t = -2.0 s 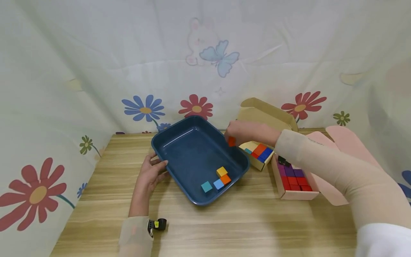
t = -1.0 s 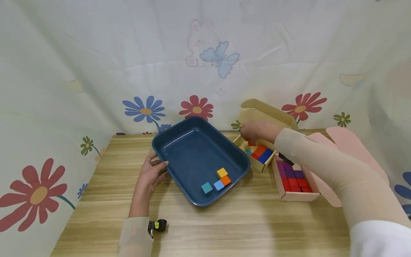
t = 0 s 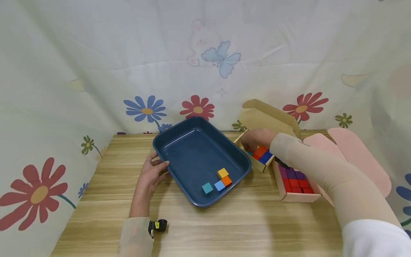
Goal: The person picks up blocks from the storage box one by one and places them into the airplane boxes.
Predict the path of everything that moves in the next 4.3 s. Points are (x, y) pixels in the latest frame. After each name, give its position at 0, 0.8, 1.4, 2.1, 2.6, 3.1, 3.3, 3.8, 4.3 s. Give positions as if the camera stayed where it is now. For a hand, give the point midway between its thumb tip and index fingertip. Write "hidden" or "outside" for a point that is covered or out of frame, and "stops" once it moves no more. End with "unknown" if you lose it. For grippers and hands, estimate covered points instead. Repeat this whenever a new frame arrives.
orange block: (227, 181) (227, 181) (227, 181) (225, 180) (224, 179) (230, 171) (232, 168) (238, 154) (243, 145)
right hand: (249, 147) (227, 155) (222, 179) (216, 177) (218, 174) (223, 169) (226, 166) (234, 155) (240, 145)

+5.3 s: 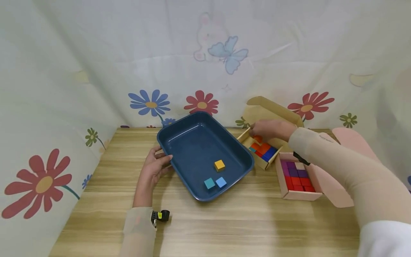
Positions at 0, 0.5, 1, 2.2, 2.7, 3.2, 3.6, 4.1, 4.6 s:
teal block: (209, 183) (209, 183) (209, 183) hidden hidden hidden hidden (218, 157) (233, 145)

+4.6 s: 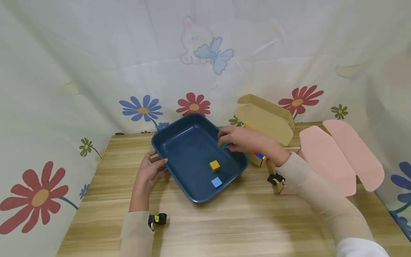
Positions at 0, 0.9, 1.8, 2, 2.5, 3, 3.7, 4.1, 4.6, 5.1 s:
teal block: (226, 145) (240, 134) (241, 136) (240, 138) (240, 141) stops
right hand: (219, 148) (233, 137) (235, 140) (235, 142) (233, 144) (234, 146) (222, 145) (208, 172) (208, 185) (209, 186)

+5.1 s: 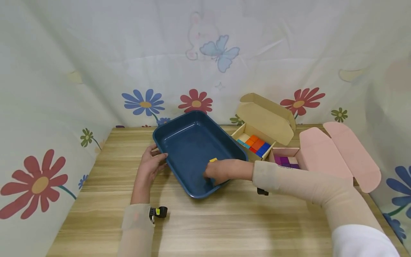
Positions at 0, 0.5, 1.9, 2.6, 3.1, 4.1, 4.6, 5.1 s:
light blue block: (213, 181) (212, 182) (216, 172) (224, 146) (234, 135) (245, 134) (243, 137) (242, 140)
right hand: (208, 182) (208, 180) (211, 170) (218, 150) (229, 138) (238, 135) (236, 138) (239, 139)

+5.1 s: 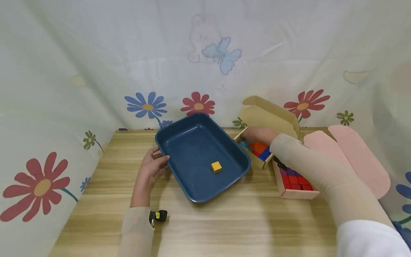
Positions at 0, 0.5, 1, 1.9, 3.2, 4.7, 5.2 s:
yellow block: (216, 167) (216, 167) (216, 167) hidden (212, 168) (207, 149) (214, 145)
right hand: (241, 142) (236, 138) (209, 157) (209, 172) (210, 170) (203, 154) (210, 150)

